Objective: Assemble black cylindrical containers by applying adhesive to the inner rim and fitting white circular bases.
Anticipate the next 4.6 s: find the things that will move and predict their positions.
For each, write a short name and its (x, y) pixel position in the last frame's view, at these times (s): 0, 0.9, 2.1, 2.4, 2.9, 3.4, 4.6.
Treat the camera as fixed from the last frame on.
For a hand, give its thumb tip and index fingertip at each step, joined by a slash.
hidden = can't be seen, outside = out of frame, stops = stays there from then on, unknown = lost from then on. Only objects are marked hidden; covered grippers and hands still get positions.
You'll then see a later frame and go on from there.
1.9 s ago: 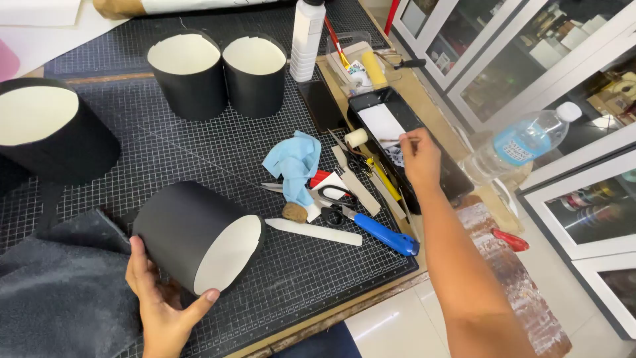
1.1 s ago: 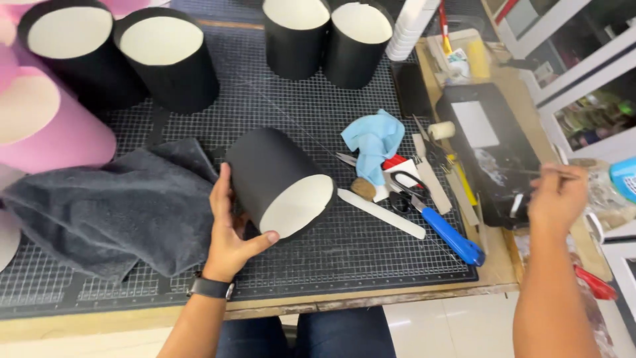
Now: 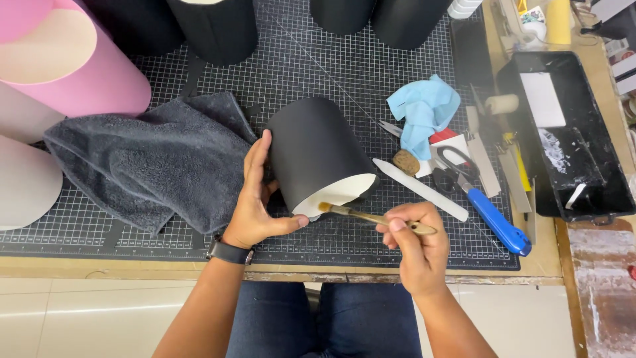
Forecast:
black cylindrical container with white interior: (318, 157) (331, 160) (352, 158) (354, 156) (360, 153) (367, 151) (380, 152)
wooden-handled glue brush: (376, 218) (368, 222) (387, 216) (391, 214) (386, 218) (397, 212) (398, 209)
left hand: (307, 219)/(265, 134) (317, 227)/(282, 131) (343, 217)/(334, 115) (346, 215)/(338, 114) (357, 204)/(360, 113) (373, 196)/(380, 110) (399, 186)/(404, 107)
right hand: (397, 222)/(394, 221) (387, 222)/(379, 224) (405, 219)/(396, 223) (406, 214)/(396, 219) (399, 222)/(395, 224) (412, 218)/(409, 219) (408, 218)/(406, 220)

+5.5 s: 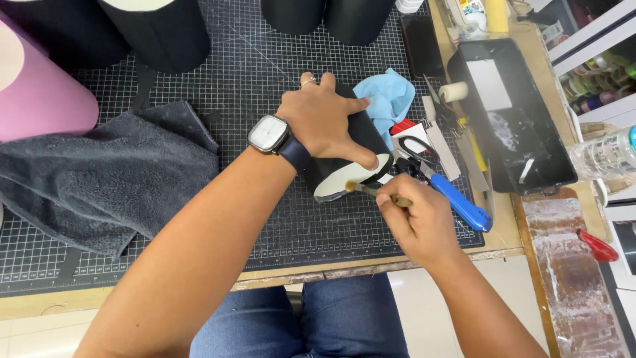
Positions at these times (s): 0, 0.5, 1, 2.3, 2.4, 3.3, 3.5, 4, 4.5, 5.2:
black cylindrical container with white interior: (344, 143) (346, 143) (349, 144) (353, 143) (353, 143) (355, 141) (340, 152) (343, 165) (322, 157) (306, 167)
wooden-handled glue brush: (378, 194) (368, 194) (362, 199) (374, 201) (386, 193) (413, 195) (508, 206) (543, 132) (543, 127) (336, 231)
left hand: (381, 170)/(363, 106) (391, 171)/(368, 108) (393, 173)/(369, 109) (396, 164)/(372, 105) (398, 169)/(372, 104) (402, 158)/(375, 101) (383, 161)/(368, 103) (345, 209)/(366, 122) (314, 218)/(324, 135) (319, 202)/(322, 130)
right hand: (385, 194)/(379, 202) (378, 194)/(372, 200) (369, 204)/(368, 208) (382, 203)/(376, 209) (396, 195)/(388, 202) (423, 200)/(418, 206) (547, 225)/(550, 222) (563, 131)/(562, 130) (566, 117)/(570, 114) (349, 236)/(347, 238)

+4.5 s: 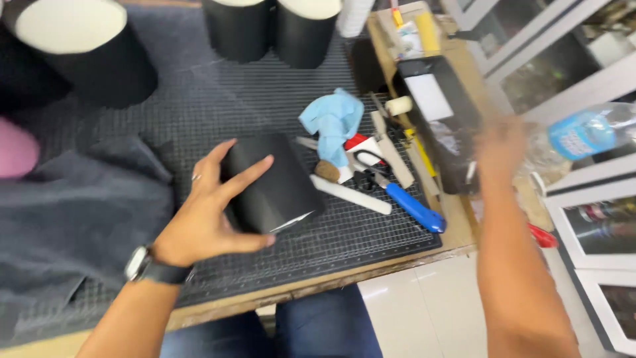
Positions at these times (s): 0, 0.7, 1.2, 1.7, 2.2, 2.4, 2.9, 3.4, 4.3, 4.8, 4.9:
black cylindrical container with white interior: (270, 184) (254, 195) (257, 194) (260, 192) (268, 192) (270, 190) (276, 192) (286, 187) stops
wooden-handled glue brush: (475, 135) (290, 254) (292, 253) (296, 248) (308, 241) (305, 242) (306, 241) (307, 243) (319, 237) (313, 243) (324, 232)
left hand: (269, 244)/(269, 163) (269, 228)/(267, 158) (273, 227)/(272, 157) (279, 223)/(277, 155) (292, 217)/(291, 155) (293, 214)/(294, 153) (300, 214)/(301, 154) (326, 204)/(304, 154) (335, 196)/(310, 149) stops
right hand: (492, 125)/(494, 122) (303, 257)/(301, 260) (311, 251)/(305, 255) (317, 246)/(311, 249) (320, 240)/(318, 245) (314, 243)/(315, 251) (312, 244)/(316, 253) (313, 243)/(314, 254) (329, 238)/(325, 248) (329, 237)/(320, 248) (335, 229)/(329, 240)

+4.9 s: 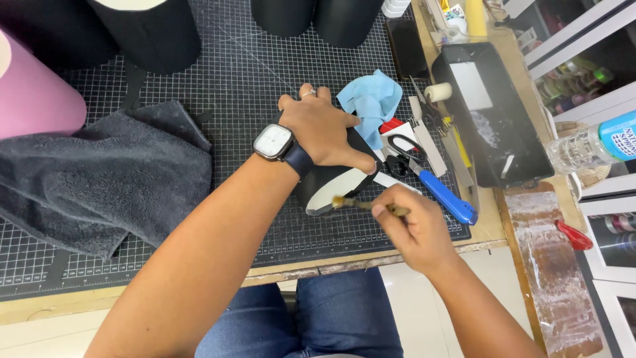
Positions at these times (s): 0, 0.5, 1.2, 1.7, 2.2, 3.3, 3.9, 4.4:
black cylindrical container with white interior: (332, 160) (337, 160) (326, 146) (326, 147) (315, 144) (324, 163) (332, 170) (327, 163)
wooden-handled glue brush: (370, 206) (372, 202) (531, 127) (510, 126) (538, 135) (429, 121) (383, 235) (374, 220)
left hand: (381, 171)/(353, 124) (386, 169)/(357, 124) (359, 135)/(332, 105) (354, 134)/(332, 109) (339, 117)/(340, 103) (342, 134)/(365, 108) (383, 176)/(385, 141) (385, 156)/(379, 131)
right hand: (382, 204)/(374, 215) (382, 207)/(379, 214) (552, 126)/(549, 125) (524, 113)/(523, 119) (569, 160)/(562, 154) (476, 149)/(462, 142) (390, 247)/(387, 241) (381, 226)/(376, 228)

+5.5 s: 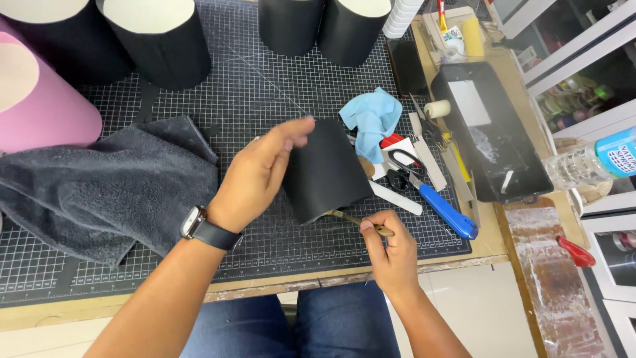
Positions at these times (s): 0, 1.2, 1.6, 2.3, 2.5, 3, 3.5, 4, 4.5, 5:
black cylindrical container with white interior: (322, 171) (318, 167) (320, 155) (323, 152) stops
wooden-handled glue brush: (360, 222) (351, 221) (358, 210) (375, 175) (363, 190) (362, 207) (360, 207) (350, 201) (360, 199) (361, 198)
left hand: (289, 143)/(313, 126) (367, 154)/(367, 125) (351, 115)/(357, 98) (357, 97)/(359, 91) (361, 100)/(360, 95) (356, 98)/(362, 94) (355, 99)/(361, 96) (360, 102)/(363, 100) (357, 99)/(361, 99) (358, 94)/(358, 98)
right hand: (370, 223)/(365, 232) (362, 227)/(355, 229) (372, 214)/(366, 216) (379, 195)/(376, 197) (364, 215)/(363, 218) (373, 216)/(369, 217) (369, 214)/(362, 219) (360, 199)/(357, 207) (378, 191)/(372, 202) (387, 190)/(379, 197)

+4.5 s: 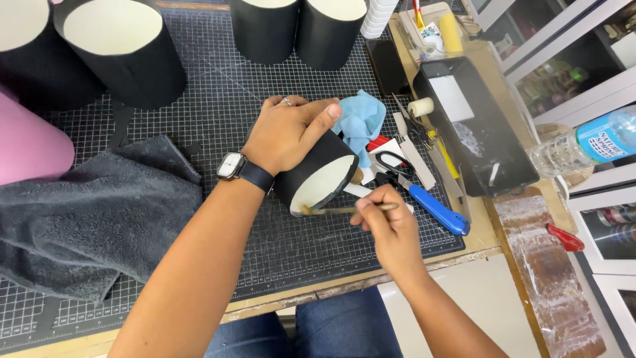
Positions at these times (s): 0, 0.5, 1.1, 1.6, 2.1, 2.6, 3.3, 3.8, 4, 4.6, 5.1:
black cylindrical container with white interior: (308, 163) (309, 162) (306, 158) (306, 151) (312, 151) stops
wooden-handled glue brush: (348, 210) (350, 209) (528, 152) (494, 132) (453, 178) (361, 178) (365, 154) (359, 168) (362, 180) (364, 194) (367, 176)
left hand: (337, 109)/(341, 107) (337, 104)/(338, 106) (320, 91)/(326, 116) (315, 78)/(325, 110) (328, 72)/(326, 114) (330, 73)/(325, 111) (336, 78)/(328, 115) (336, 75)/(328, 110) (334, 75)/(330, 105) (336, 72)/(332, 99) (337, 76)/(332, 95)
right hand: (366, 201)/(361, 212) (376, 199)/(368, 206) (565, 166)/(566, 173) (511, 123)/(512, 121) (480, 202)/(476, 209) (364, 198)/(366, 201) (367, 185)/(369, 180) (355, 187)/(362, 191) (361, 189)/(366, 197) (370, 198)/(371, 204) (373, 201)/(372, 203)

